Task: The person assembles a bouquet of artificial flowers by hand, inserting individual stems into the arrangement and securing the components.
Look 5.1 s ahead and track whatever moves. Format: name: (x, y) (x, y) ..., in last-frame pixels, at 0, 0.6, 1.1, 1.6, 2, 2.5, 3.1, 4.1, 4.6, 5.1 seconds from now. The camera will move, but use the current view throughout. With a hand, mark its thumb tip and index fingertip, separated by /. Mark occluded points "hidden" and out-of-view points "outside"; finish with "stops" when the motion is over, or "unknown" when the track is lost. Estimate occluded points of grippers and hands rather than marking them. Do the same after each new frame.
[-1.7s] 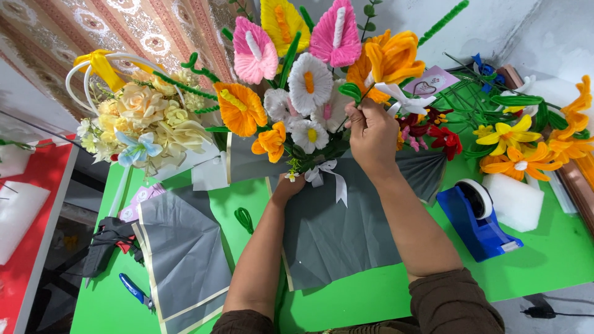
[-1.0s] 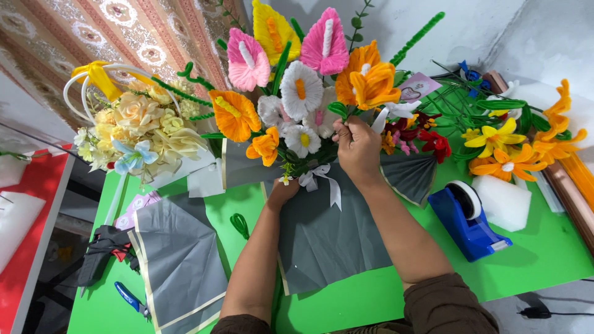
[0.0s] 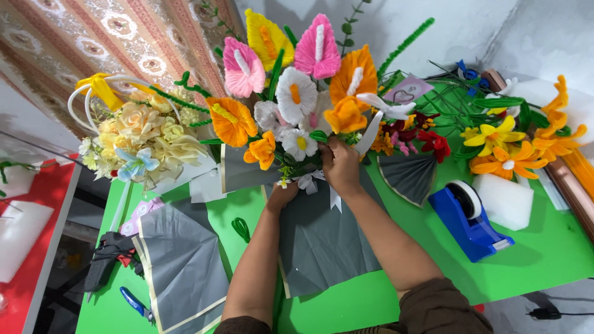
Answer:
orange pipe-cleaner tulip with short leaf: (347, 115) (342, 127) (335, 125) (335, 122) (331, 124) (331, 142) (338, 116) (330, 125) (332, 136) (332, 136)
left hand: (303, 169)/(300, 183) (303, 172)/(299, 185) (303, 168)/(298, 185) (300, 173)/(299, 184) (300, 171)/(298, 184) (298, 170)/(296, 183) (301, 172)/(295, 187) (300, 172)/(294, 186) (303, 178)/(295, 192) (298, 186)/(291, 202)
right hand: (325, 142)/(323, 149) (321, 151)/(326, 160) (334, 145)/(338, 144) (322, 140)/(321, 138) (322, 134)/(321, 126) (333, 138)/(330, 131) (327, 129)/(324, 132) (320, 140)/(322, 141) (374, 182)/(368, 177) (515, 178)/(516, 170)

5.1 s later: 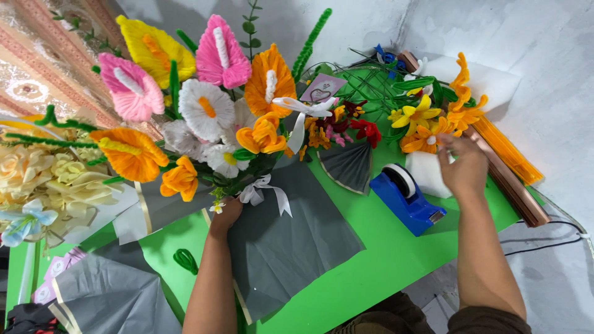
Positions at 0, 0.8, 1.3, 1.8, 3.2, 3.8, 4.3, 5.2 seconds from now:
orange pipe-cleaner tulip with long leaves: hidden hidden hidden hidden (433, 88) (464, 48) (446, 35) (399, 142)
orange pipe-cleaner daisy with white center: (431, 139) (441, 118) (421, 157) stops
red pipe-cleaner flower: (367, 131) (367, 131) (367, 131) (367, 131) (367, 131) (401, 131) (390, 143) (361, 182)
left hand: (246, 190)/(243, 208) (244, 195)/(244, 211) (244, 203)/(247, 203) (249, 193)/(245, 204) (249, 195)/(253, 189) (248, 193)/(252, 193) (249, 193)/(252, 190) (248, 187)/(248, 176)
right hand: (439, 146)/(438, 139) (451, 107)/(452, 96) (445, 129)/(448, 107) (415, 145)/(406, 147) (446, 78)/(441, 85) (465, 56)/(471, 62) (446, 35)/(445, 41) (397, 157)/(375, 142)

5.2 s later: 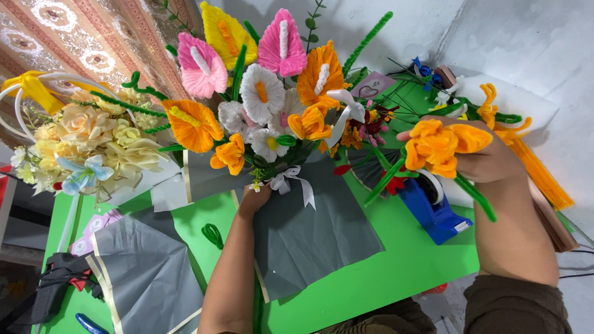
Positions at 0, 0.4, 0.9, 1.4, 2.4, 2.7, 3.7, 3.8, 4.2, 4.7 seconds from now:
orange pipe-cleaner tulip with short leaf: (310, 123) (310, 123) (310, 123) (310, 123) (310, 123) (310, 123) (312, 110) (322, 108) (344, 114) (308, 119)
orange pipe-cleaner tulip with long leaves: (440, 147) (444, 131) (512, 202) (370, 156) (281, 231) (276, 232) stops
left hand: (273, 178)/(274, 169) (273, 177)/(271, 169) (273, 177)/(275, 170) (274, 176)/(271, 184) (274, 176)/(267, 191) (275, 173)/(271, 191) (272, 173)/(271, 186) stops
right hand: (439, 159)/(418, 143) (423, 156)/(408, 128) (580, 217)/(558, 227) (392, 178)/(364, 170) (322, 233)/(312, 233) (309, 187)/(307, 181) (299, 126)/(297, 132) (304, 126)/(300, 134) (315, 133)/(311, 131) (306, 134)/(321, 128)

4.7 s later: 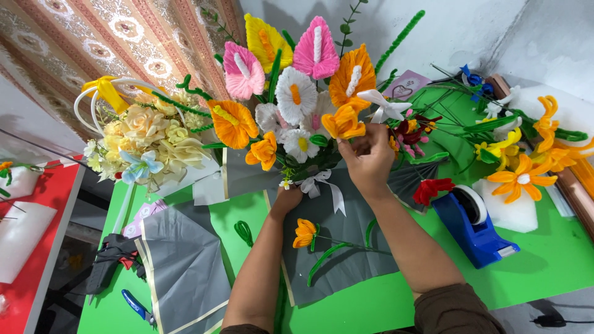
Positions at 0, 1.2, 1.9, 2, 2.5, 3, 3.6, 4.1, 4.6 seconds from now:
orange pipe-cleaner tulip with short leaf: (343, 122) (384, 125) (342, 129) stops
orange pipe-cleaner tulip with long leaves: (304, 234) (304, 234) (304, 234) (304, 234) (304, 234) (312, 211) (526, 30) (495, 48) (475, 35)
right hand: (340, 137)/(356, 131) (371, 117)/(376, 112) (338, 146)/(340, 128) (346, 158)/(344, 140) (382, 259)/(378, 245) (395, 236)/(388, 235) (472, 161)/(469, 158) (487, 112)/(491, 111) (480, 92)/(478, 92)

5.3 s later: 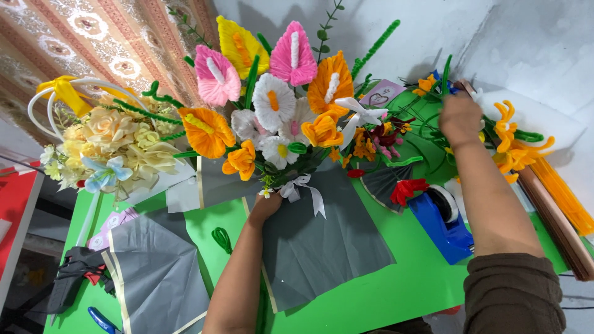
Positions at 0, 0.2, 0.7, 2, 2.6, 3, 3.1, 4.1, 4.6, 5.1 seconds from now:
yellow pipe-cleaner lily: (464, 146) (464, 146) (464, 146) (464, 146) hidden hidden hidden (481, 131) (486, 153) (523, 152)
orange pipe-cleaner daisy with white center: (483, 175) (483, 175) (483, 175) (483, 175) (483, 175) (483, 175) (484, 171) (492, 153) (491, 176) (524, 200)
bunch of small orange and pink flower sprigs: (377, 141) (377, 141) (372, 151) hidden (395, 161) stops
left hand: (286, 184)/(279, 193) (287, 180)/(283, 196) (286, 180)/(284, 194) (285, 187)/(286, 178) (285, 187)/(285, 188) (281, 186)/(278, 199) (282, 186)/(278, 199) (283, 185)/(282, 178) (284, 185)/(284, 178) (283, 184)/(281, 174)
right hand: (446, 111)/(447, 109) (385, 109)/(383, 105) (358, 135)/(370, 121) unknown

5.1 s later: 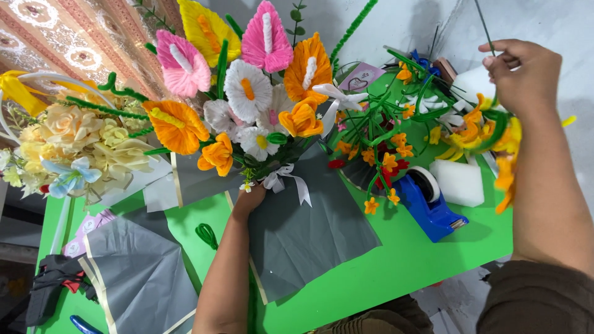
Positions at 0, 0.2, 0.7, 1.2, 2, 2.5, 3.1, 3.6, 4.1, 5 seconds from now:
yellow pipe-cleaner lily: (509, 135) (579, 110) (538, 119) (532, 133) stops
orange pipe-cleaner daisy with white center: (506, 181) (466, 236) (466, 236) (466, 236) (585, 74) (550, 112) stops
bunch of small orange and pink flower sprigs: (381, 148) (381, 148) (381, 148) (381, 148) (381, 148) (381, 148) (381, 148) (374, 145) (382, 134) (388, 96)
red pipe-cleaner flower: (393, 173) (393, 173) (393, 173) (393, 173) (393, 173) (393, 173) (393, 173) (393, 173) (389, 175) (386, 88)
left hand: (268, 177)/(266, 167) (267, 178)/(265, 168) (269, 178)/(267, 170) (269, 177)/(270, 170) (269, 180)/(269, 174) (269, 180)/(267, 169) (270, 178)/(264, 189) (269, 175)/(267, 190) (269, 180)/(268, 186) (267, 179)/(266, 168)
right hand: (495, 53)/(491, 59) (517, 56)/(508, 45) (467, 84)/(465, 71) (445, 164)/(450, 169) (526, 46)/(528, 39) (449, 56)/(442, 50) (394, 109)/(395, 108) (380, 83)/(380, 81) (416, 54)/(417, 55) (441, 88)/(438, 91)

